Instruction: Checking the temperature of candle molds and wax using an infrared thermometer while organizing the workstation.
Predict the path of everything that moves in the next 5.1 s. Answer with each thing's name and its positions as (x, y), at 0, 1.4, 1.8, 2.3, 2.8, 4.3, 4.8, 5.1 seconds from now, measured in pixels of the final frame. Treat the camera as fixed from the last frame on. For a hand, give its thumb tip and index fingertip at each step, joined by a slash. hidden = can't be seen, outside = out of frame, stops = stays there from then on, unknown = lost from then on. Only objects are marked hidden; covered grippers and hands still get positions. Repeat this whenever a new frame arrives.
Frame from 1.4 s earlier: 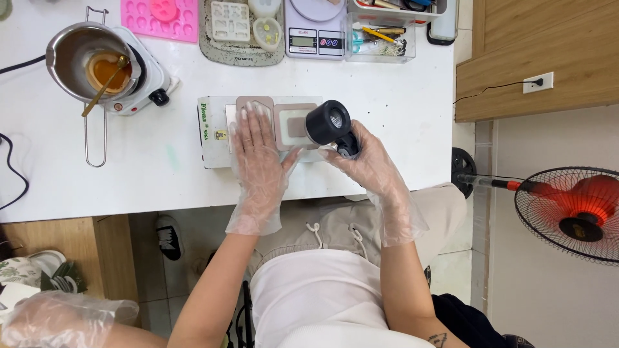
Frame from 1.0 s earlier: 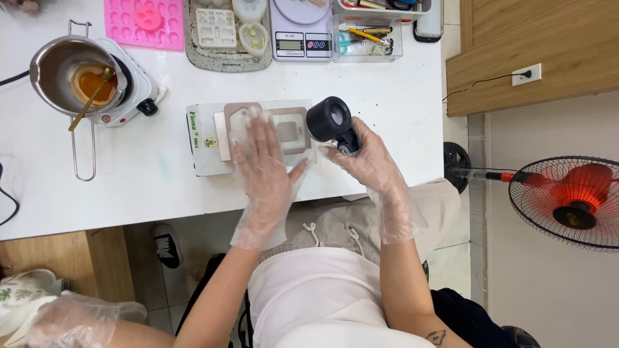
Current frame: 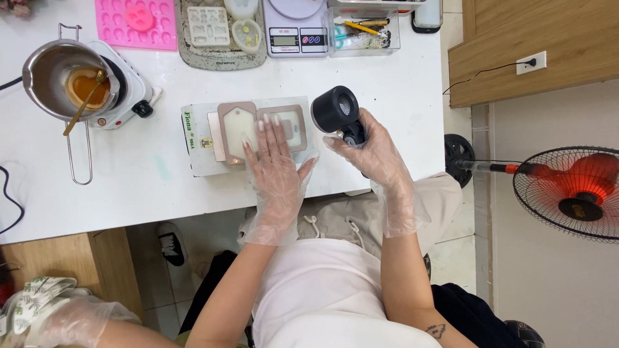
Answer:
black handheld device with round head: (341, 117) (343, 123) (342, 126) (339, 127) (336, 126) (335, 129) (336, 127) (339, 119)
left hand: (317, 157)/(275, 121) (339, 154)/(308, 114) (335, 159)/(305, 116) (320, 175)/(298, 125) (300, 139)/(295, 76) (279, 153)/(289, 101) (269, 156)/(294, 105) (269, 158)/(294, 110)
right hand: (327, 142)/(337, 118) (330, 147)/(340, 125) (328, 149)/(338, 125) (324, 150)/(335, 130) (321, 151)/(330, 126) (321, 152)/(329, 132) (320, 149)/(330, 126) (321, 140)/(331, 119)

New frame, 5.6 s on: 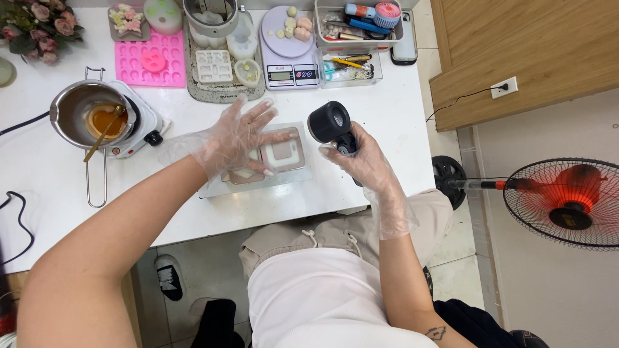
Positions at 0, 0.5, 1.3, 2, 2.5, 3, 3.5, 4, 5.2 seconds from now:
black handheld device with round head: (336, 131) (326, 134) (323, 128) (313, 126) (314, 127) (315, 130) (317, 131) stops
left hand: (271, 180)/(294, 136) (272, 182)/(297, 138) (277, 197)/(226, 146) (281, 191)/(227, 153) (280, 192)/(228, 152) (277, 191)/(221, 153) (275, 191)/(225, 157) (275, 191)/(225, 159) (264, 198)/(199, 157)
right hand: (322, 152)/(331, 133) (319, 155)/(325, 139) (309, 148)/(316, 131) (298, 141)/(307, 132) (301, 143)/(311, 132) (302, 146)/(310, 134) (304, 146)/(314, 133) (304, 146)/(315, 136) (305, 146)/(315, 138)

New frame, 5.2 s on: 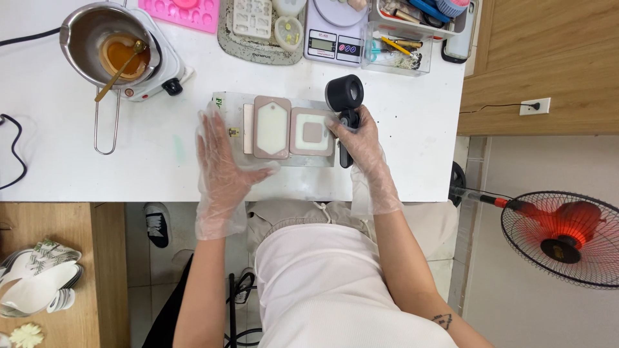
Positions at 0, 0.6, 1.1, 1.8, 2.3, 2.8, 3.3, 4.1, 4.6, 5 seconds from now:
black handheld device with round head: (347, 110) (349, 113) (350, 114) (350, 111) (345, 112) (345, 109) (344, 108) (352, 105) (367, 109) (359, 115)
left hand: (279, 170)/(216, 113) (267, 99)/(262, 96) (265, 100)/(263, 103) (264, 91)/(264, 84) (304, 75)/(294, 102) (310, 90)/(298, 101) (303, 163)/(316, 80) (293, 149)/(313, 87) (299, 160)/(315, 86) (258, 148)/(205, 98)
right hand: (329, 123)/(340, 116) (332, 124)/(340, 118) (333, 124)/(342, 118) (331, 121)/(340, 115) (327, 120)/(335, 117) (327, 118)/(335, 113) (326, 116)/(334, 111) (335, 112)/(340, 106) (350, 113)/(355, 108) (346, 117)/(347, 117)

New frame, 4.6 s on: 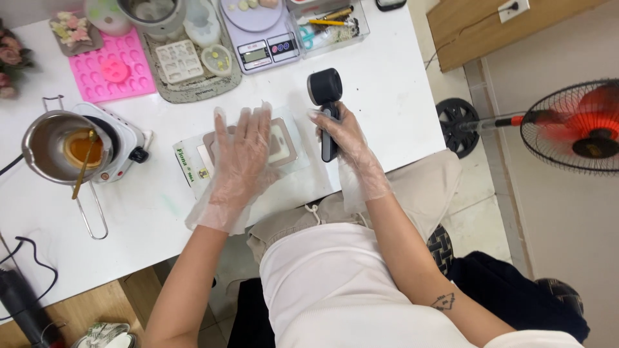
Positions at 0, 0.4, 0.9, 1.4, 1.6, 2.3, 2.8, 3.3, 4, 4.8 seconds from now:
black handheld device with round head: (328, 105) (321, 115) (307, 135) (307, 141) (312, 137) (318, 127) (350, 125) (379, 135) (369, 124) (356, 105)
left hand: (280, 178)/(265, 107) (231, 185)/(168, 159) (226, 201)/(204, 198) (226, 204)/(210, 201) (224, 208)/(208, 204) (222, 228)/(205, 227) (243, 210)/(219, 203) (223, 194)/(218, 183) (207, 153)/(203, 142) (183, 124)/(184, 118)
right hand: (312, 116)/(319, 109) (308, 123)/(312, 120) (297, 141)/(305, 143) (294, 150)/(306, 150) (298, 145)/(311, 147) (302, 146)/(309, 137) (334, 129)/(338, 131) (365, 140)/(362, 137) (351, 129)/(355, 131) (336, 102)/(341, 109)

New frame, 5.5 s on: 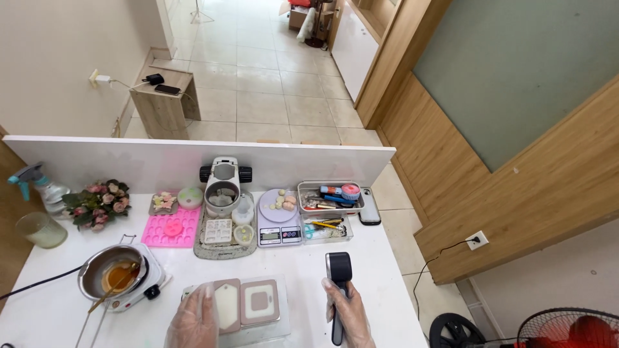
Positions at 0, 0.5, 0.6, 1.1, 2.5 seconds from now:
black handheld device with round head: (339, 286) (284, 307) (279, 303) (265, 260) (319, 281)
left hand: (209, 292)/(205, 284) (217, 288)/(212, 274) (207, 290)/(204, 274) (195, 267)/(195, 250) outside/(190, 281)
right hand: (324, 282)/(326, 286) (269, 313)/(282, 300) (260, 318)/(273, 302) (249, 271)/(262, 261) (300, 292)/(311, 283)

